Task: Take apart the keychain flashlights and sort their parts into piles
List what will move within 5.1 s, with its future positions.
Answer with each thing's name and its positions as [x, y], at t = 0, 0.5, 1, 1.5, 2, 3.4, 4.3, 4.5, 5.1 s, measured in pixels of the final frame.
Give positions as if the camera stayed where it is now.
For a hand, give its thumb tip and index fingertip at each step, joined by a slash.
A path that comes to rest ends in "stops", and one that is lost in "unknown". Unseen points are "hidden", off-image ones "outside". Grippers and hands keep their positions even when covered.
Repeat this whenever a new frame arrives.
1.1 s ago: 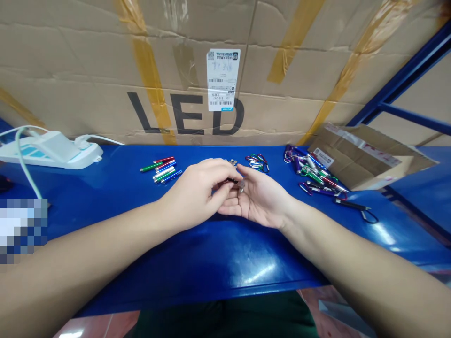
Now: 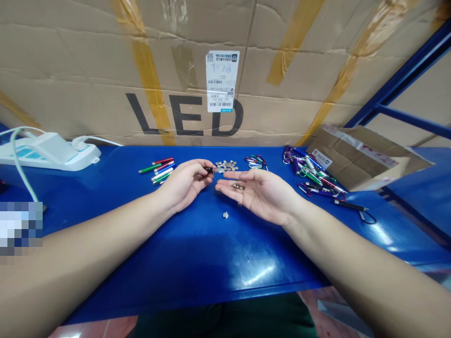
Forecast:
small stack of button batteries: [238, 187] [227, 171] [228, 172] [228, 171] [226, 171] [227, 171] stops
right hand: [236, 179]/[224, 171] [239, 176]/[228, 174] [239, 175]/[231, 178] [242, 175]/[231, 172] [235, 173]/[230, 177] [236, 174]/[230, 174] [235, 169]/[230, 170] [235, 172]/[230, 174] [238, 171]/[234, 171]

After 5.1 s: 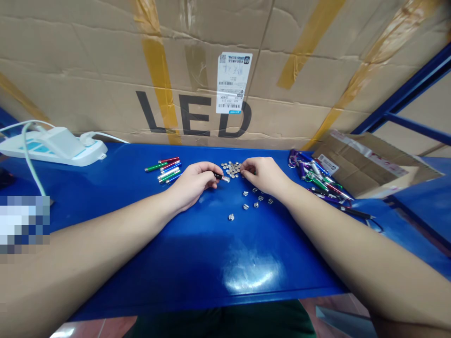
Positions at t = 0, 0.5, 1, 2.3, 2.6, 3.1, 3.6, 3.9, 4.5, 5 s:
black flashlight body: [217, 176] [217, 176] [218, 176] [218, 177] [218, 177] [218, 176] [218, 177] [219, 177] [196, 174] [193, 171]
bunch of silver end caps: [257, 199] [257, 199] [257, 197] [250, 195] stops
silver end cap: [231, 217] [231, 217] [231, 217] [231, 217] [231, 217] [231, 217] [236, 208] [245, 197] hidden hidden
left hand: [216, 181]/[223, 174] [216, 181]/[223, 174] [216, 181]/[223, 174] [217, 181]/[223, 174] [217, 181]/[224, 174] [217, 182]/[224, 175] [218, 181]/[223, 175] [219, 181]/[223, 174] [188, 182]/[195, 177] [192, 176]/[193, 173]
right hand: [245, 173]/[241, 173] [244, 170]/[241, 173] [271, 202]/[266, 189] [241, 208]/[241, 190] [246, 199]/[243, 190] [248, 204]/[241, 184] [239, 208]/[236, 213] [249, 199]/[242, 198] [265, 174]/[263, 169] [280, 164]/[280, 161]

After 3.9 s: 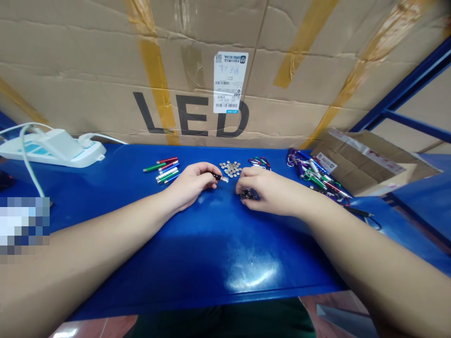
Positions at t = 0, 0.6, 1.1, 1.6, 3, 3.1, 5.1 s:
black flashlight body: [216, 177] [194, 174] [191, 171] [182, 175] [173, 179] stops
bunch of silver end caps: [247, 194] [248, 195] [248, 195] [248, 195] [248, 195] [248, 195] [234, 212]
left hand: [217, 181]/[221, 174] [186, 182]/[192, 177] [189, 176]/[191, 174] [174, 179]/[178, 178] [216, 193]/[220, 197] [215, 192]/[220, 197] [230, 210]/[239, 205]
right hand: [247, 199]/[239, 198] [262, 173]/[260, 168] [278, 163]/[278, 160] [264, 180]/[261, 174] [263, 173]/[260, 164] [279, 160]/[278, 155] [310, 164]/[318, 184]

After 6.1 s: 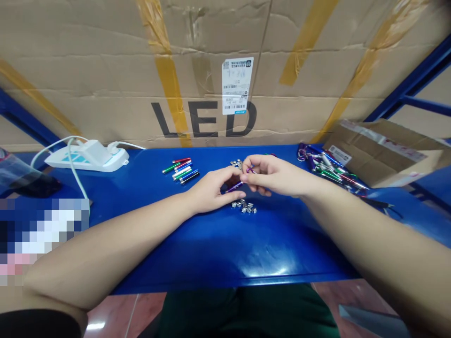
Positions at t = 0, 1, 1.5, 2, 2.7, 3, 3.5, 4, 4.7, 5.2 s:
purple flashlight body: [234, 187] [234, 175] [237, 176] [243, 182] [238, 183] [236, 178] [236, 183] [239, 179] [229, 180] [231, 182]
purple carabiner: [249, 172] [254, 175] [258, 177] [258, 181] [253, 170] [256, 169] [253, 186] [253, 178] [253, 174] [254, 173]
silver end cap: hidden [244, 173] [246, 177] [247, 181] [245, 182] [244, 177] [244, 183] [245, 177] stops
left hand: [245, 195]/[245, 181] [238, 178]/[236, 179] [239, 181]/[240, 177] [241, 187]/[249, 181] [243, 187]/[245, 183] [242, 183]/[244, 176] [243, 186]/[247, 179] [240, 182]/[248, 177] [240, 179]/[243, 175] [242, 183]/[240, 180]
right hand: [237, 179]/[245, 177] [244, 183]/[247, 172] [251, 184]/[252, 181] [245, 192]/[252, 183] [242, 176]/[248, 172] [244, 173]/[253, 169] [248, 177]/[251, 169] [247, 187]/[251, 174] [251, 179]/[247, 178] [253, 175]/[247, 176]

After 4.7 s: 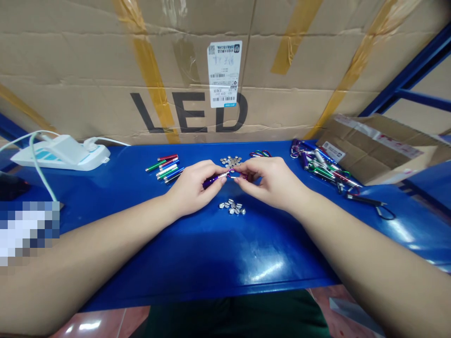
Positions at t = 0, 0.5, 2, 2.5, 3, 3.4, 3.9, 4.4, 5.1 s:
purple flashlight body: [214, 179] [216, 181] [218, 176] [218, 171] [217, 171] [220, 177] [226, 179] [229, 183] [228, 184]
purple carabiner: [238, 173] [239, 172] [255, 148] [281, 156] [272, 160] [270, 159] [267, 159] [267, 159] hidden
silver end cap: [225, 175] [228, 176] [229, 174] [225, 170] [224, 168] [228, 174] [231, 179] [235, 184] [236, 184]
left hand: [225, 178]/[229, 174] [227, 182]/[226, 179] [230, 182]/[224, 172] [224, 178]/[225, 168] [224, 177]/[224, 166] [228, 182]/[227, 172] [228, 179]/[228, 184] [229, 182]/[229, 190] [233, 177]/[225, 193]
right hand: [238, 178]/[234, 177] [239, 174]/[233, 175] [255, 147]/[260, 144] [284, 160]/[287, 159] [272, 160]/[277, 163] [244, 167]/[243, 166] [228, 185]/[238, 188] [234, 192]/[240, 190] [239, 186]/[243, 193]

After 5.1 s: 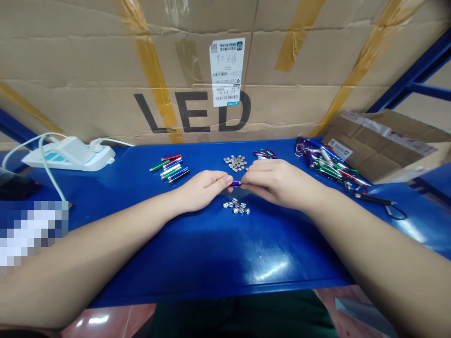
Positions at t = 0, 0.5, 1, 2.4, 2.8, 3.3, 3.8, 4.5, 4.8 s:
purple flashlight body: [232, 183] [230, 179] [232, 183] [231, 181] [230, 179] [226, 174] [226, 174] [236, 170] [238, 171]
silver end cap: [240, 183] [237, 179] [238, 182] [237, 181] [240, 181] [256, 193] [250, 205] stops
left hand: [237, 177]/[229, 193] [235, 178]/[232, 186] [237, 177]/[230, 190] [233, 178]/[223, 192] [232, 175]/[225, 189] [231, 178]/[230, 175] [232, 178]/[229, 175] [237, 177]/[244, 178] [232, 175]/[241, 178]
right hand: [243, 185]/[247, 193] [238, 181]/[245, 189] [240, 182]/[243, 186] [239, 185]/[241, 190] [242, 184]/[244, 188] [265, 198]/[262, 198] [258, 205]/[253, 209] [239, 160]/[228, 172] [239, 164]/[230, 169]

